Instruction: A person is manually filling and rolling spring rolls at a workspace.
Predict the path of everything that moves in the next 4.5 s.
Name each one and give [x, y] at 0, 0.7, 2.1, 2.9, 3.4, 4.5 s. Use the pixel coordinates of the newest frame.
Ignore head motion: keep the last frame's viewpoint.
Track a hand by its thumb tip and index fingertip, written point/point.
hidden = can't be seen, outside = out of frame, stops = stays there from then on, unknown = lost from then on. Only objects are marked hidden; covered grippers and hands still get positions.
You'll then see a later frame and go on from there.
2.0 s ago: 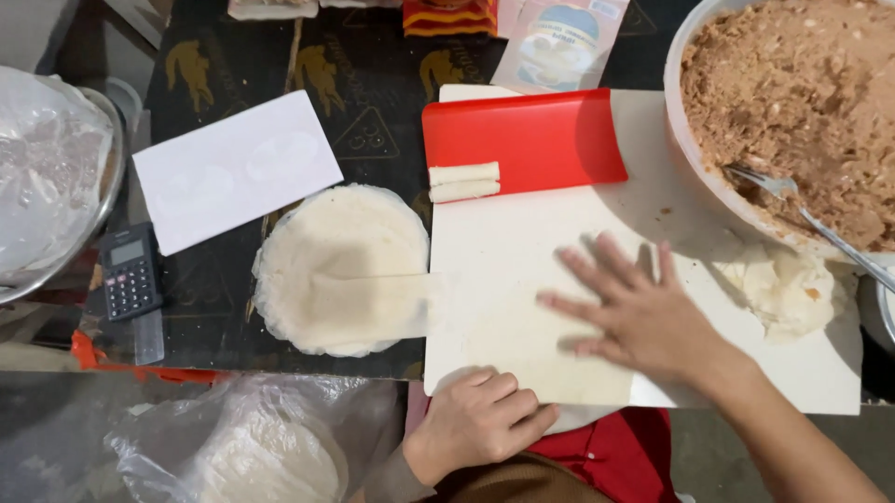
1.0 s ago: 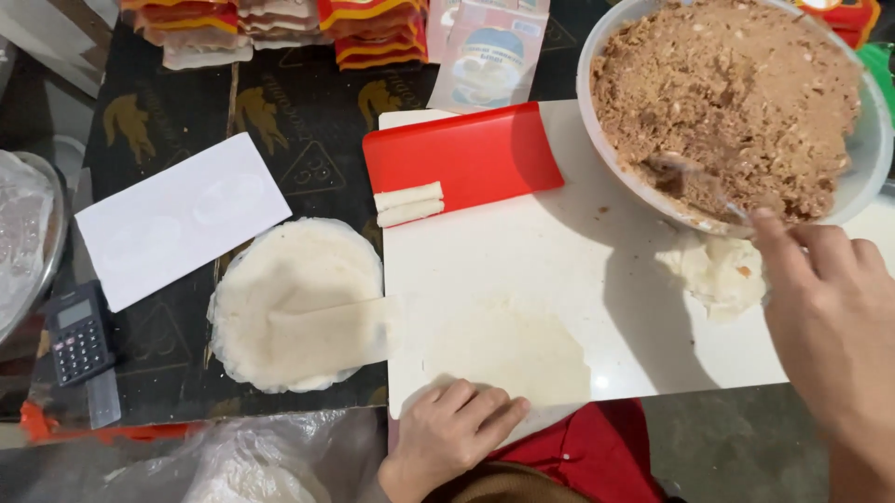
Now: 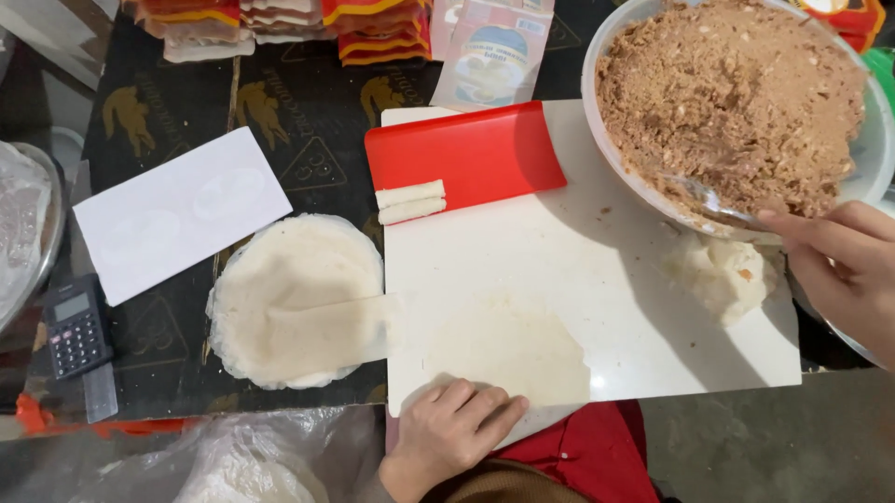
metal fork: [741, 214] [779, 221] [578, 396] [734, 218] stops
spring roll wrapper: [509, 363] [509, 362] [498, 365] [505, 340] [503, 355] [501, 351]
left hand: [517, 392]/[518, 404] [513, 387]/[516, 403] [490, 397]/[482, 385] [502, 330]/[489, 310] [502, 403]/[493, 383] [511, 406]/[507, 381]
right hand: [790, 231]/[767, 214] [827, 238]/[797, 214] [662, 426]/[611, 383] [634, 302]/[618, 273] [534, 395]/[517, 384] [541, 411]/[524, 382]

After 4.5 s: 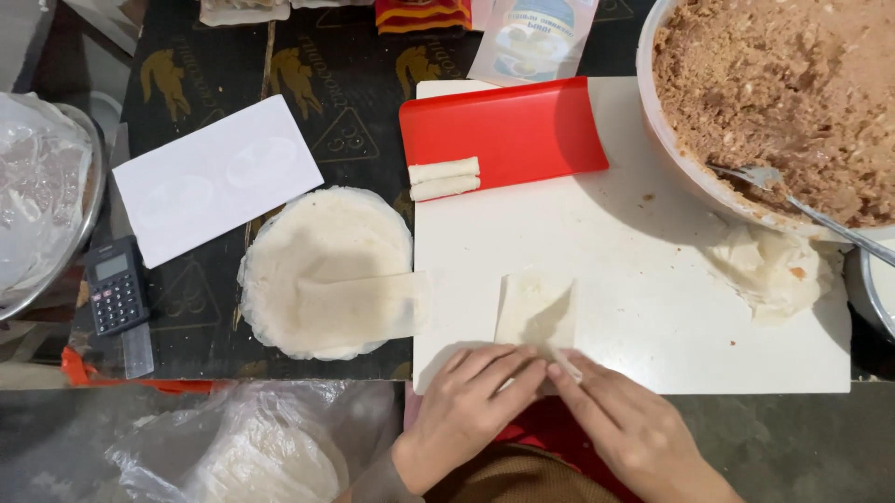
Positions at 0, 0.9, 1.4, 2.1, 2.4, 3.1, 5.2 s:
spring roll wrapper: [537, 333] [533, 313] [535, 297] [542, 265] [508, 230] [440, 150] [440, 150]
spring roll wrapper: [361, 307] [361, 307] [361, 307] [361, 307] [361, 307] [361, 307] [537, 350]
left hand: [544, 389]/[541, 364] [515, 337]/[505, 332] [502, 299]/[514, 284] [541, 292]/[529, 229] [489, 243]/[491, 219] [444, 298]/[410, 261] [535, 384]/[548, 399]
right hand: [574, 396]/[559, 365] [556, 354]/[554, 327] [582, 317]/[561, 286] [548, 302]/[565, 229] [544, 236]/[535, 222] [507, 178]/[482, 138] [781, 351]/[830, 299]

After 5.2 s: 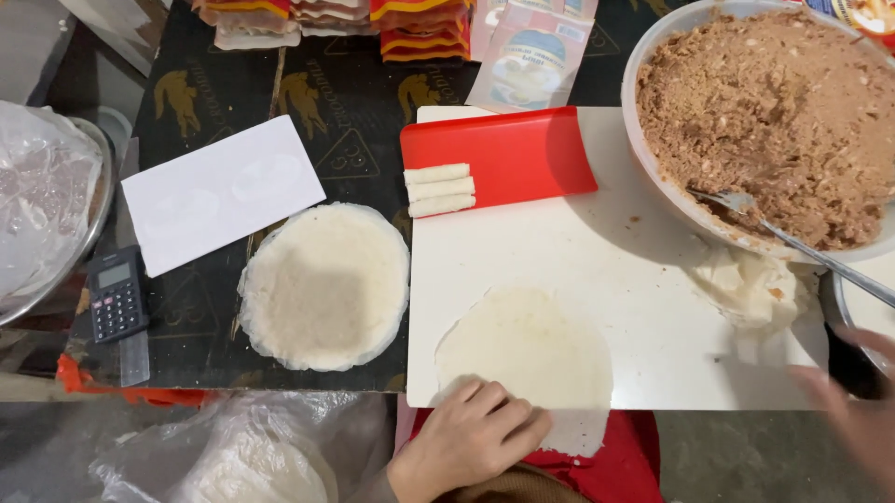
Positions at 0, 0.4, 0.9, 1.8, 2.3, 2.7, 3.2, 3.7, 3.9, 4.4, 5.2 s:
metal fork: [783, 235] [783, 235] [783, 235] [792, 223] [793, 224] [805, 237] [598, 397] [602, 396] [568, 400] [774, 233] [777, 238]
spring roll wrapper: [524, 366] [520, 368] [512, 367] [523, 366] [523, 363] [525, 365] [519, 359] [522, 360] [522, 360] [531, 342] [518, 347]
left hand: [523, 399]/[535, 414] [524, 406]/[531, 413] [520, 401]/[524, 411] [534, 397]/[535, 409] [534, 397]/[536, 407] [526, 392]/[536, 402] [530, 388]/[541, 401] [504, 390]/[505, 382] [507, 379]/[519, 374] [533, 334]/[511, 323] [486, 399]/[470, 364]
right hand: [759, 370]/[801, 321] [537, 350]/[513, 286] [497, 370]/[470, 307] [872, 314]/[834, 234] [846, 277]/[825, 234] [873, 261]/[829, 241] [669, 443]/[602, 392] [696, 440]/[625, 389] [628, 434]/[583, 391] [755, 247]/[744, 246] [536, 392]/[514, 370]

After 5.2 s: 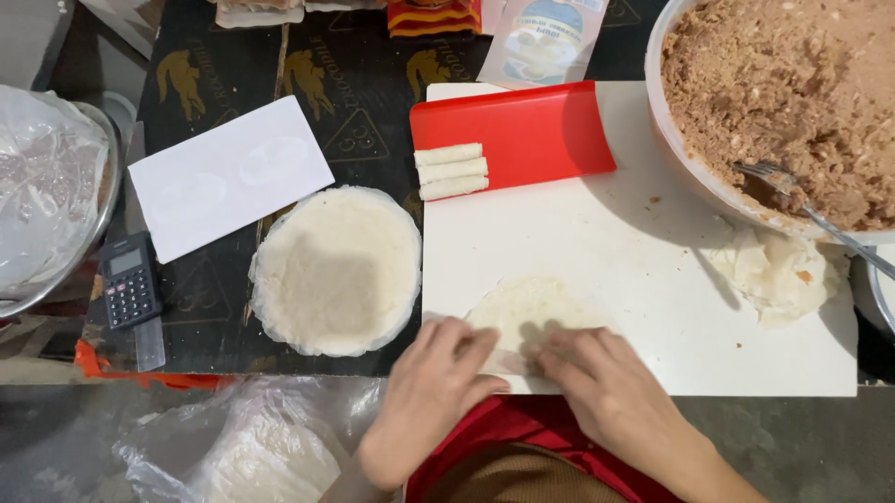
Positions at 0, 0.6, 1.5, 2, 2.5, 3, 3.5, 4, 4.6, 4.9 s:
spring roll wrapper: [536, 330] [558, 332] [545, 326] [543, 313] [545, 300] [556, 273] [513, 227] [438, 139] stops
stack of round wrappers: [336, 271] [336, 271] [336, 271] [336, 271] [336, 271] [336, 271] [336, 271] [336, 271] [360, 297] [495, 336]
left hand: [503, 382]/[487, 347] [532, 371]/[541, 380] [549, 369]/[551, 353] [531, 340]/[520, 332] [510, 302]/[524, 286] [558, 299]/[541, 241] [486, 233]/[496, 209] [386, 108]/[392, 105] [409, 452]/[485, 360] [386, 348]/[473, 303]
right hand: [555, 375]/[532, 353] [618, 406]/[599, 362] [557, 374]/[551, 363] [571, 357]/[561, 326] [587, 317]/[568, 288] [538, 313]/[572, 234] [546, 227]/[540, 220] [477, 149]/[450, 132] [426, 322]/[421, 327] [586, 372]/[556, 363]

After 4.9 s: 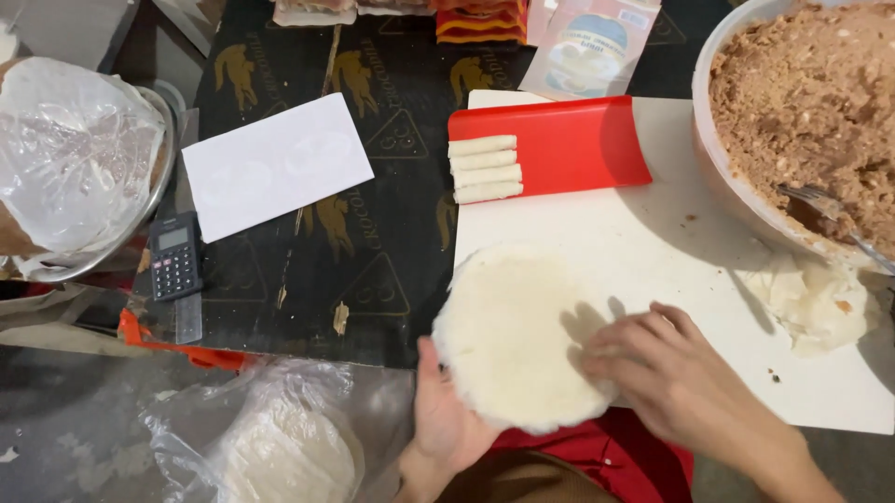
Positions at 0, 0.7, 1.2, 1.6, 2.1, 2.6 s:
stack of round wrappers: [523, 337] [568, 303] [569, 288] [570, 288] [554, 309] [557, 311]
left hand: [417, 340]/[503, 303] [486, 316]/[555, 294] [527, 349]/[517, 305] [495, 376]/[498, 371] [518, 366]/[511, 345] [528, 372]/[523, 358]
right hand: [612, 380]/[583, 369] [559, 385]/[547, 374] [568, 354]/[566, 326] [538, 352]/[531, 342] [527, 396]/[539, 370] [540, 380]/[537, 378]

